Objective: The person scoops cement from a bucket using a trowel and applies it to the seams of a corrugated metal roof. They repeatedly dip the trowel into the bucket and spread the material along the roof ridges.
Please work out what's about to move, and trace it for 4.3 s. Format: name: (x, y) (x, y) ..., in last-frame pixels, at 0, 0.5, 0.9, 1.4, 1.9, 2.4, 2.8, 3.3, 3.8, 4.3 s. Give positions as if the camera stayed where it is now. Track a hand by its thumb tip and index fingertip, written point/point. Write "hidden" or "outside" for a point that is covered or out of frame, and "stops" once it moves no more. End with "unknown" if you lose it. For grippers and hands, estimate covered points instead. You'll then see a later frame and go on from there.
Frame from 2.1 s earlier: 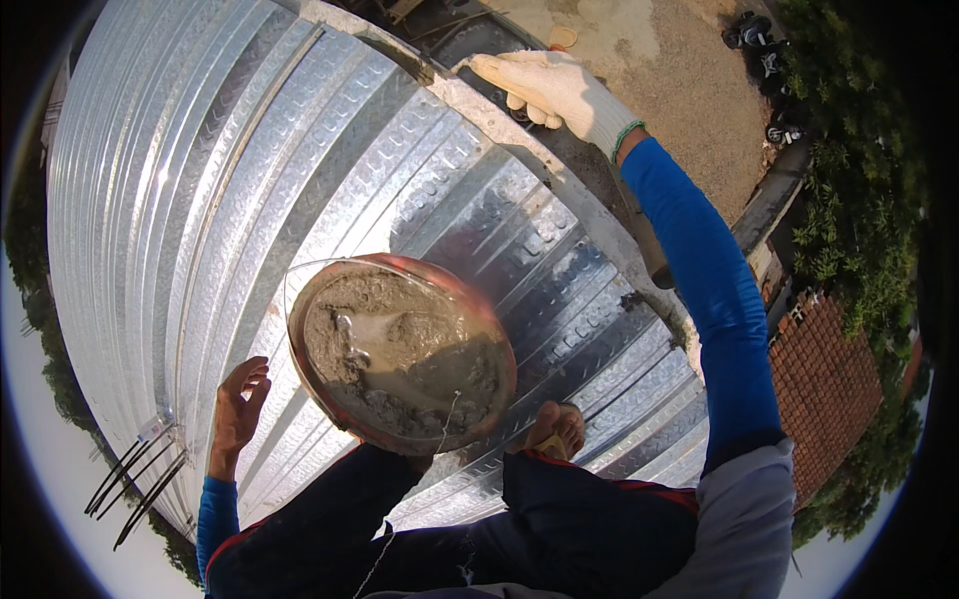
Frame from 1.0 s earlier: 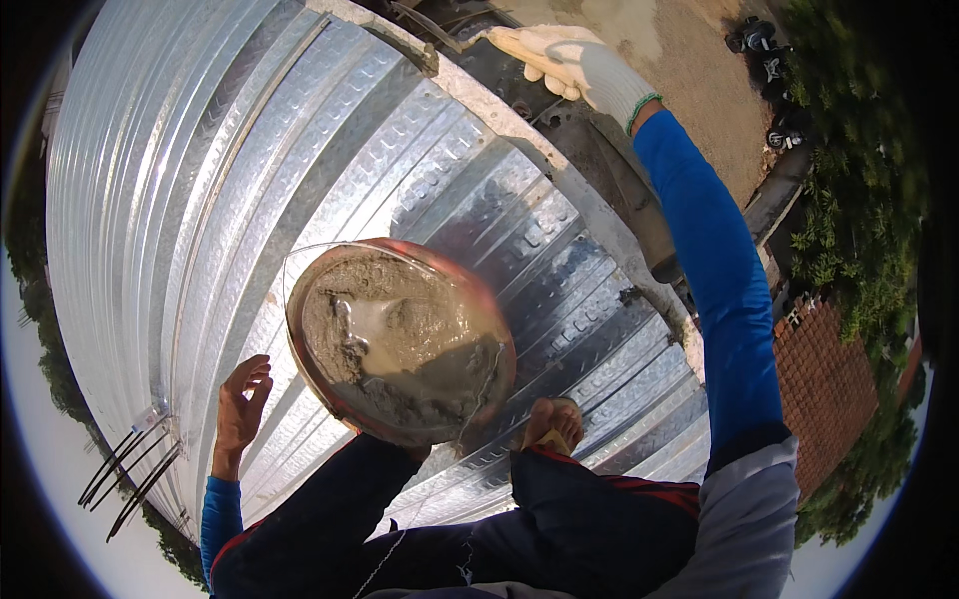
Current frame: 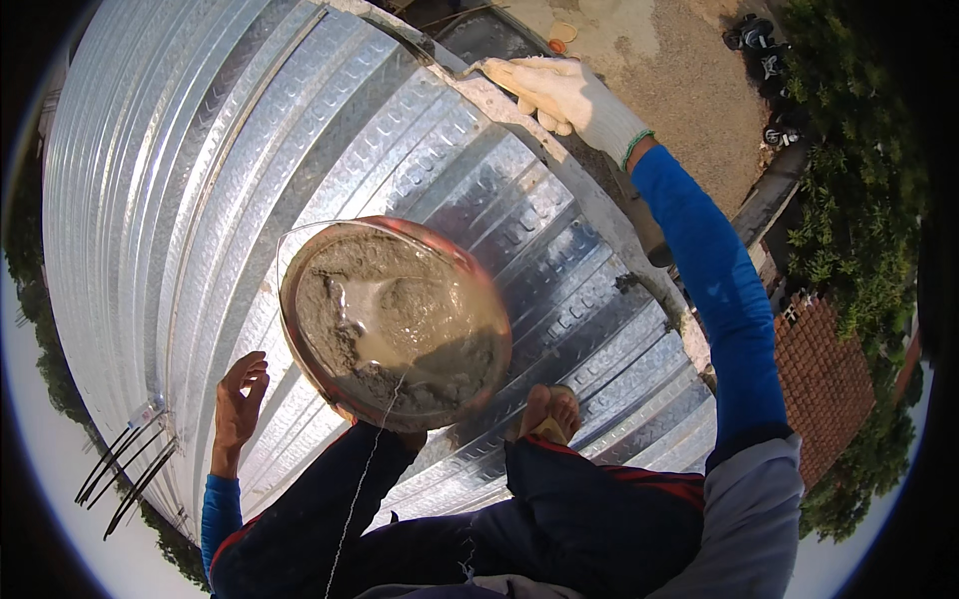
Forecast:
wooden-handled metal trowel: (457, 73) (455, 54) (530, 189) (478, 300) (477, 355) (474, 383) (479, 390) (496, 394) (499, 382) (559, 350)
left hand: (263, 376)/(260, 352) (261, 369)/(258, 346) (244, 348)/(251, 324) (259, 332)/(271, 295) (275, 328)/(275, 292) (279, 318)/(276, 289) (277, 323)/(273, 291) (273, 324)/(269, 292) stops
right hand: (510, 71)/(505, 76) (529, 63)/(520, 57) (645, 259)/(643, 180) (605, 355)/(581, 312) (575, 433)/(554, 380) (542, 452)/(536, 411) (546, 452)/(550, 396) (567, 459)/(570, 405) (581, 446)/(588, 389) (642, 429)/(645, 374)

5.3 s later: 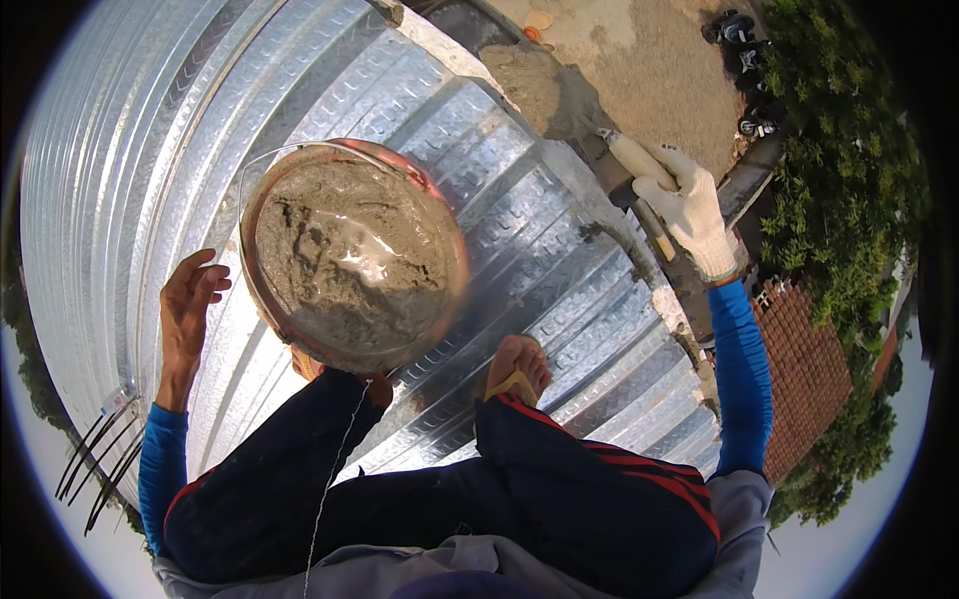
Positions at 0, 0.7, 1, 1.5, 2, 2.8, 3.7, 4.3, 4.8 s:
wooden-handled metal trowel: (587, 127) (578, 125) (574, 133) (588, 150) (614, 176) (597, 202) (583, 210) (566, 151) (568, 140)
right hand: (639, 185)/(647, 149) (631, 173)/(632, 138) (631, 195)/(623, 163) (642, 227)/(636, 194) (660, 247)/(667, 214) (657, 241)/(651, 221) (626, 247)/(619, 234) (621, 167)/(617, 165) (624, 143)/(609, 137)

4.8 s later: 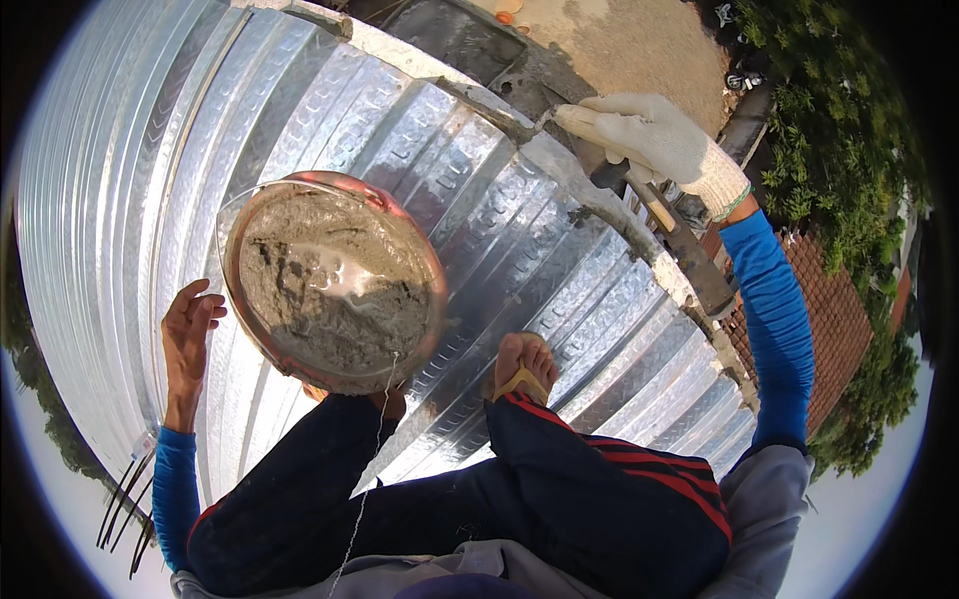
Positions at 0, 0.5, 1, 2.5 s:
wooden-handled metal trowel: (535, 127) (595, 171) (589, 196) (554, 157)
right hand: (593, 121)/(579, 116) (661, 171)/(647, 148) (651, 205)/(642, 179) (616, 166)/(608, 161)

